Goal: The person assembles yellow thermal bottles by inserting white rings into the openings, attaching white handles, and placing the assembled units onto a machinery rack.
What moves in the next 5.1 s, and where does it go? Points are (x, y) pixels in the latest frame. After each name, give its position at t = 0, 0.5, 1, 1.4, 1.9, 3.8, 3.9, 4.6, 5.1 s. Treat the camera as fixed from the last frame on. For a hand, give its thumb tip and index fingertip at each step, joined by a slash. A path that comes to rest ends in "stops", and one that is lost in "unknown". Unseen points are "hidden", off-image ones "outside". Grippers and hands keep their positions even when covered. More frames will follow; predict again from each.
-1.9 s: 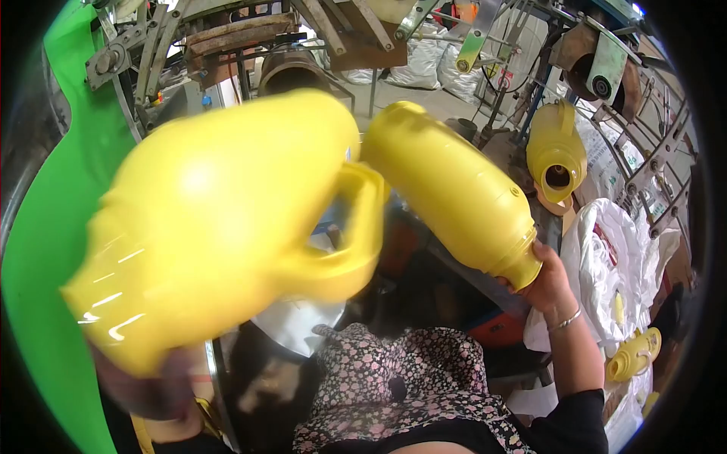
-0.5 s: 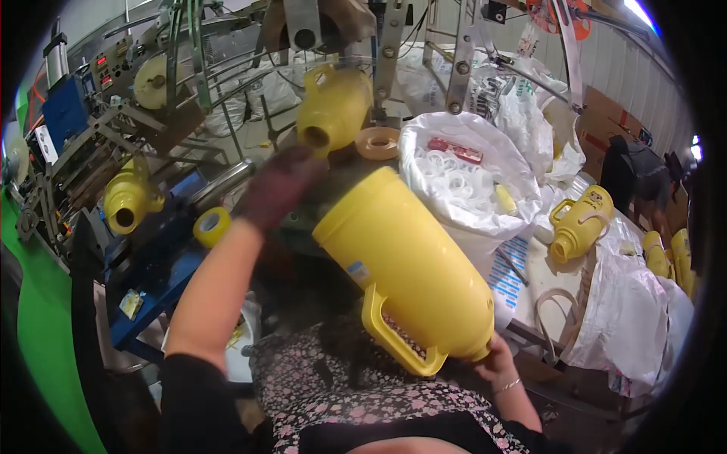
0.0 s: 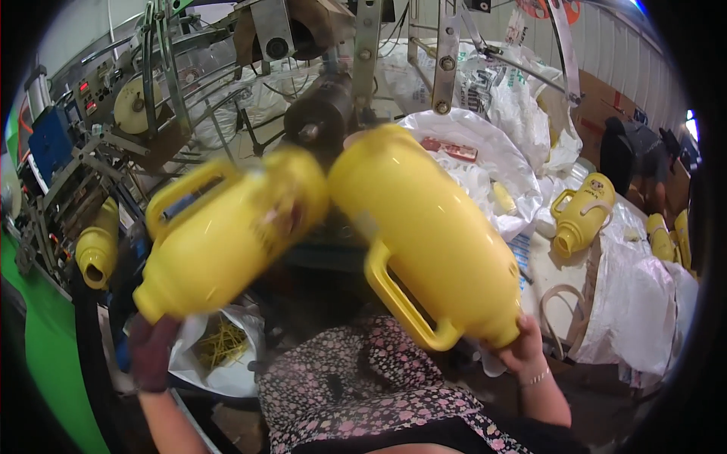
yellow thermos shell: (227, 235) (272, 388) (252, 372) (347, 360) (311, 350) (359, 336) (386, 324) (560, 168) hidden
yellow thermos shell: (429, 236) (319, 116) (309, 132) stops
cream curved plastic handle: (561, 306) (561, 306) (561, 306) (543, 230) (307, 228) (279, 363) (282, 341) hidden hidden
left hand: (170, 315)/(172, 300) (196, 410)/(195, 406) (162, 380)/(149, 360) (299, 395)/(297, 366) (297, 400)/(283, 373) (293, 334)/(304, 318) (264, 334)/(286, 324) (301, 381)/(295, 354) outside
right hand: (521, 316)/(493, 299) (319, 133)/(304, 141) (496, 289)/(503, 277) (541, 268)/(534, 270) (338, 251)/(335, 272) (393, 365)/(408, 249) (439, 334)/(443, 217) (576, 206)/(569, 203) (491, 189)/(494, 174)

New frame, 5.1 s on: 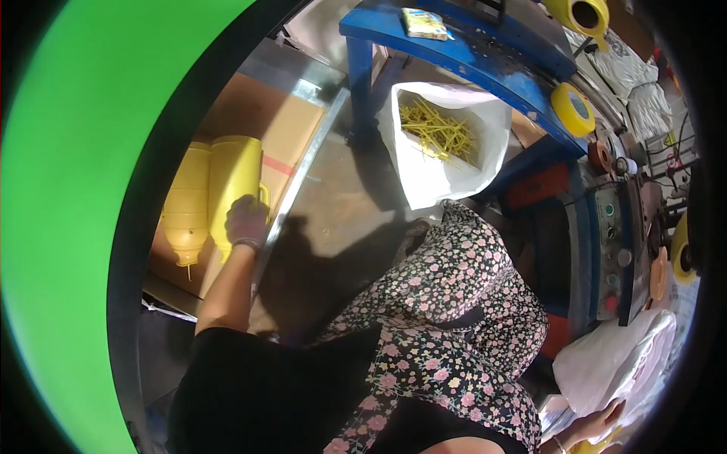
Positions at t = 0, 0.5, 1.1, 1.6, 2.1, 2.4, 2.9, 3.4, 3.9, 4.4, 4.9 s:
yellow thermos shell: (235, 191) (228, 196) (499, 184) (585, 202) (620, 359) (544, 197) (582, 154) (615, 396) (626, 395) (623, 388) (619, 408)
white sealing ring: hidden hidden hidden hidden hidden hidden hidden (620, 364) (614, 385) (601, 364) (578, 385)
left hand: (268, 204)/(263, 204) (278, 208)/(258, 204) (355, 219)/(352, 177) (518, 93)/(513, 82) (520, 261)/(512, 210) (480, 138)/(491, 112) (494, 103)/(510, 85) (531, 358)/(586, 327) (546, 387)/(604, 369) (560, 380)/(593, 364) (552, 408)/(567, 403)
right hand: (617, 403)/(622, 400) (591, 369)/(597, 360) (552, 292)/(541, 264) (572, 324)/(612, 302) (536, 366)/(555, 354) (594, 307)/(609, 293) (617, 373)/(620, 364) (624, 362)/(624, 362) (606, 401)/(617, 382) (588, 397)/(600, 389) (558, 420)/(561, 411)

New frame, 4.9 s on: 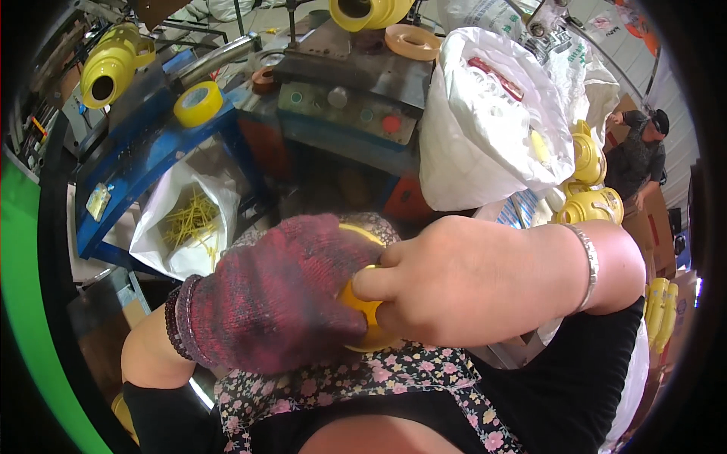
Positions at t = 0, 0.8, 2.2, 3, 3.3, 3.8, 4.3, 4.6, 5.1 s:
yellow thermos shell: (369, 10) (369, 10) (369, 10) outside (316, 17) (242, 275) (217, 259) (234, 244) (283, 246)
yellow thermos shell: (114, 65) (114, 65) (111, 283) (433, 193) (460, 179) (343, 19) outside stops
yellow thermos shell: (363, 289) (313, 281) (105, 70) (74, 101) stops
bunch of cream plastic handles: hidden hidden hidden hidden hidden hidden hidden (584, 282) (571, 299)
white sealing ring: (366, 278) (366, 262) hidden hidden hidden hidden hidden hidden hidden
left hand: (349, 343)/(368, 314) (336, 295)/(349, 268) (93, 364)/(89, 348) (362, 21)/(349, 18) (254, 93)/(250, 77) (161, 322)/(160, 310) (121, 279)/(116, 263) (121, 242)/(117, 220) (180, 231)/(192, 212)
right hand: (415, 317)/(405, 307) (392, 274)/(408, 259) (112, 67)/(119, 79) (501, 296)/(482, 266) (520, 302)/(498, 266) (347, 56)/(329, 58) (408, 129)/(403, 127) (599, 292)/(597, 294) (576, 293)/(581, 295)

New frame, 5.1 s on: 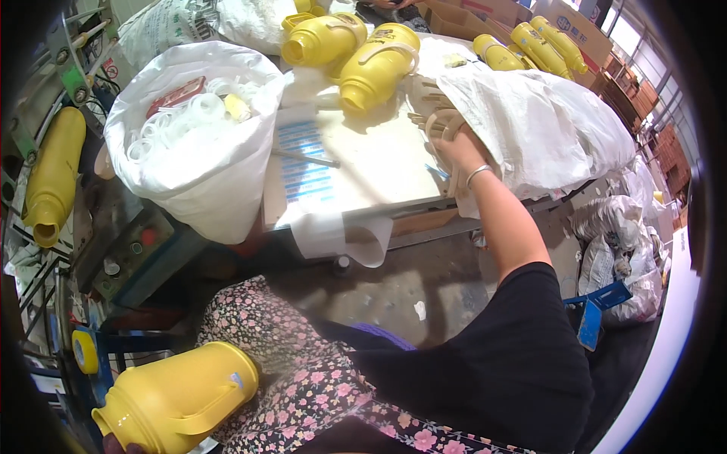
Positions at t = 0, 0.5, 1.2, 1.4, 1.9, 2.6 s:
yellow thermos shell: (176, 397) (170, 391) (140, 402) (119, 407) (104, 412) (141, 423)
cream curved plastic handle: (443, 131) (392, 110) (410, 3) (124, 215) (73, 356) (79, 349)
bunch of cream plastic handles: (445, 148) (398, 147) (342, 174) stops
left hand: (134, 444)/(126, 431) (137, 431)/(119, 416) (152, 443)/(133, 428) (194, 439)/(161, 423) (172, 447)/(147, 425) (120, 384)/(107, 369)
right hand: (445, 137)/(453, 131) (414, 123)/(414, 123) (414, 54)/(409, 67) (218, 165)/(232, 186) (120, 348)/(122, 343) (192, 429)/(106, 368)

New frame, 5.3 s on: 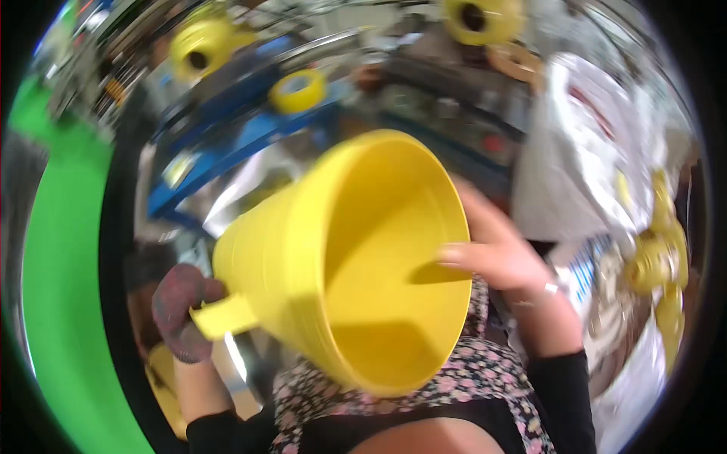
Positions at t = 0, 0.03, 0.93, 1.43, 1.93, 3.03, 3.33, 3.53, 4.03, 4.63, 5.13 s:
yellow thermos shell: (341, 263) (367, 260) (371, 276) (259, 165) (263, 192) (538, 317) (540, 320) (552, 321) (533, 321) (504, 356) (487, 291)
white sealing ring: hidden hidden hidden hidden (619, 154) (471, 306) (472, 304) (470, 315) (492, 304) (466, 328) (449, 265)
left hand: (202, 299)/(202, 291) (208, 288)/(207, 278) (260, 299)/(263, 232) (210, 196)/(200, 172) (207, 247)/(194, 216) (443, 364)/(470, 335) (444, 359)/(481, 344) (452, 368)/(484, 337) (424, 357)/(469, 318) (446, 367)/(483, 336) (397, 343)/(445, 275)
right hand: (470, 268)/(444, 214) (453, 257)/(427, 210) (398, 361)/(415, 310) (553, 135)/(557, 114) (614, 164)/(615, 162) (513, 363)/(512, 347) (508, 368)/(509, 351) (508, 370)/(513, 354) (536, 338)/(546, 326) (513, 360)/(500, 352) (532, 274)/(545, 244)

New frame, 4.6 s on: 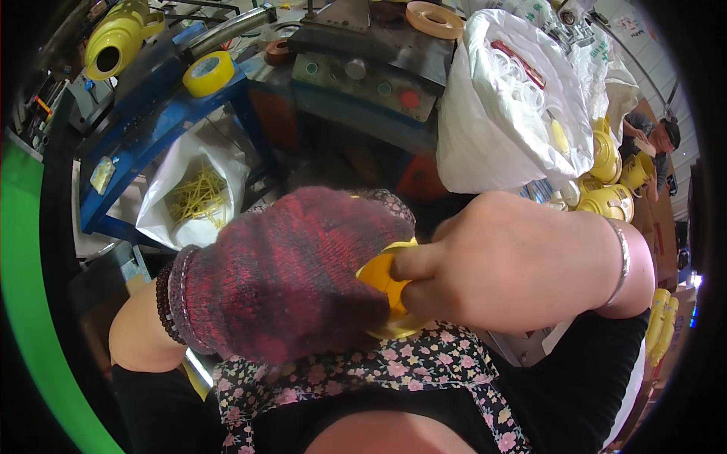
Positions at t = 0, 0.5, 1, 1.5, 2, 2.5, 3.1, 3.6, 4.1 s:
yellow thermos shell: (118, 37) (118, 37) (118, 37) (118, 37) (118, 37) (118, 37) (71, 199) (127, 257) (335, 76)
yellow thermos shell: (392, 289) (439, 242) (329, 219) (438, 182) (398, 179) (271, 120) (146, 42) (119, 35) hidden
bunch of cream plastic handles: (570, 249) (570, 249) (573, 257) (580, 271) stops
white sealing ring: (386, 278) (353, 216) (254, 166) hidden hidden hidden hidden hidden hidden
small blue and white sticker: hidden hidden hidden (528, 250) (410, 176) (227, 77) hidden hidden hidden
left hand: (372, 320)/(404, 284) (313, 298)/(346, 224) (253, 217)/(260, 182) (389, 268)/(405, 262) (401, 301)/(418, 296) (222, 75)/(211, 45) (49, 303)/(36, 300) (95, 311)/(93, 301) (81, 102)/(87, 70)
right hand: (445, 307)/(429, 300) (458, 223)/(467, 192) (569, 253)/(581, 248) (520, 253)/(525, 249) (405, 184)/(413, 180) (382, 198)/(382, 143) (227, 40)/(235, 31) (138, 28)/(148, 41) (495, 122)/(505, 53)

